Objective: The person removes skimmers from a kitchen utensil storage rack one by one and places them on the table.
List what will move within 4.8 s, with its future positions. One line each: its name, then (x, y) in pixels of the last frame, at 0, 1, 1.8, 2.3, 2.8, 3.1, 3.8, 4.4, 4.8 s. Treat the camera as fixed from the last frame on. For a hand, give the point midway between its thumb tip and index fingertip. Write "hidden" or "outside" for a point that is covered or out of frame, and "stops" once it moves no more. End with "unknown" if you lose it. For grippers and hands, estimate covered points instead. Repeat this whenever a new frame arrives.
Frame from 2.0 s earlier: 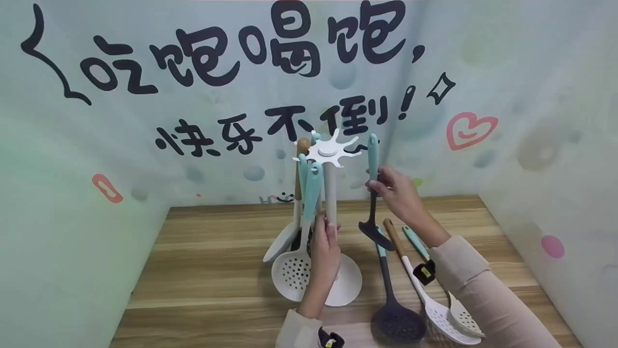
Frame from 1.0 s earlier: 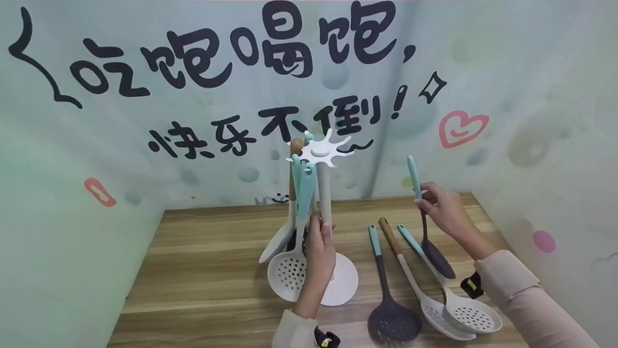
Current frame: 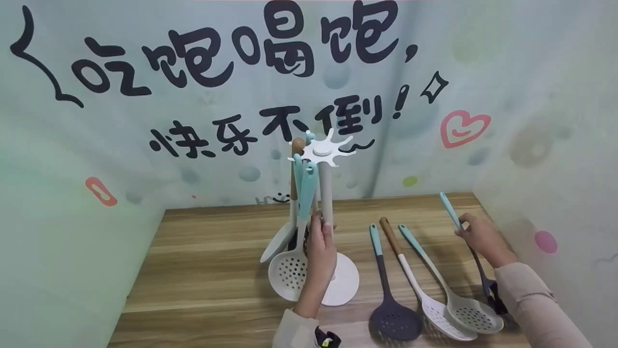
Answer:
dark solid spoon with teal handle: (476, 258) (461, 247) (463, 266) (464, 268) (477, 282) stops
right hand: (455, 221) (458, 235) (447, 249) (442, 246) (414, 210) (389, 197) (328, 202) (318, 206) (318, 207)

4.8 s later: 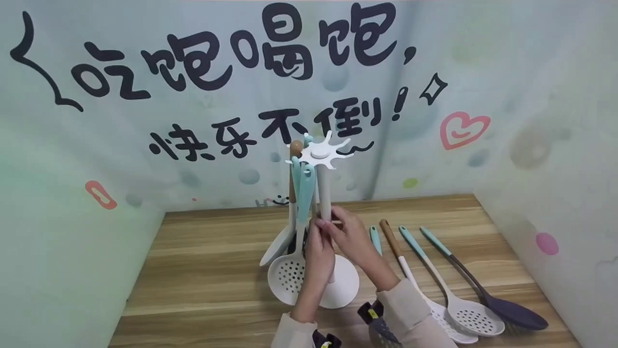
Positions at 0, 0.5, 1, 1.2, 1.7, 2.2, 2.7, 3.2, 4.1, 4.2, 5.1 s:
white round skimmer with teal handle: (299, 240) (299, 240) (305, 240) (307, 240) (308, 240) (307, 241) (299, 247) (273, 263) (263, 278) (265, 280) (273, 287)
left hand: (323, 212) (328, 231) (301, 222) (304, 212) (312, 218) (312, 221) (302, 226) (277, 241) (263, 256) (264, 257) (273, 261)

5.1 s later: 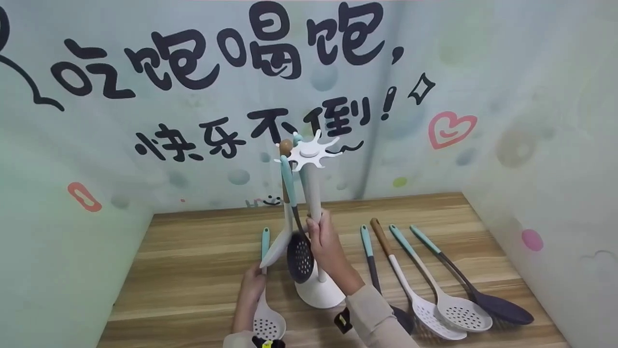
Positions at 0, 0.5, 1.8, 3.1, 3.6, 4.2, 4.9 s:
left hand: (263, 262) (263, 263) (246, 245) (299, 221) (301, 225) stops

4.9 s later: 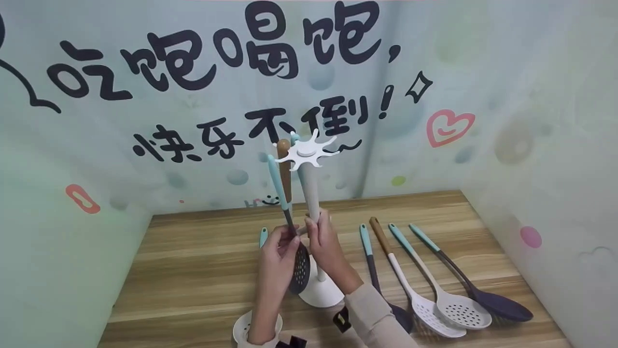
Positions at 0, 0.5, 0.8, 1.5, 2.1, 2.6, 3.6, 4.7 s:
dark skimmer with teal handle: (291, 225) (282, 227) (279, 229) (264, 235) (244, 241) (233, 246) (225, 269) (227, 282)
left hand: (297, 226) (290, 227) (287, 230) (273, 234) (254, 240) (241, 243) (223, 264) (224, 276)

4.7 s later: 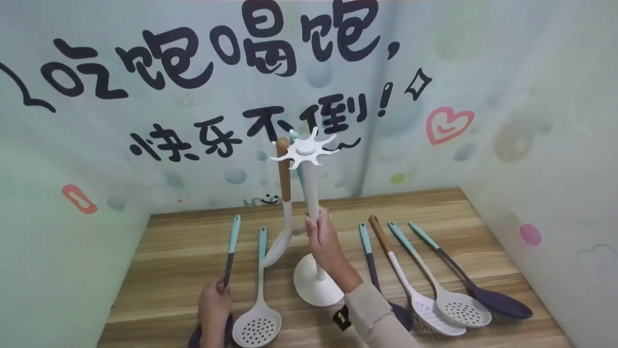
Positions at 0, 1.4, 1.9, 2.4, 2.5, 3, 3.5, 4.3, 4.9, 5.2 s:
left hand: (223, 276) (231, 278) (237, 262) (262, 221) (266, 214) (284, 201) (292, 200) (287, 201) stops

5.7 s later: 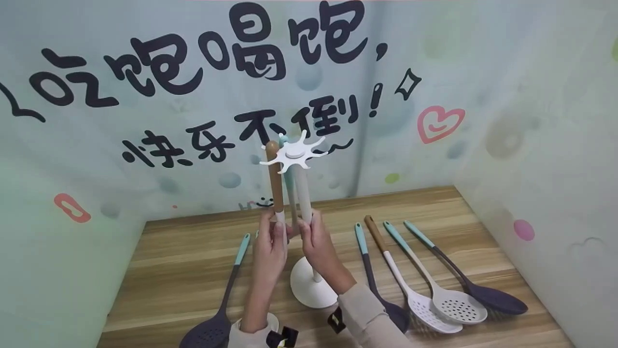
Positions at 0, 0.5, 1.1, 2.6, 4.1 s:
white skimmer with wooden handle: (280, 217) (279, 221) (280, 232) (246, 266) (167, 276)
left hand: (281, 209) (279, 215) (281, 224) (246, 252) (164, 263)

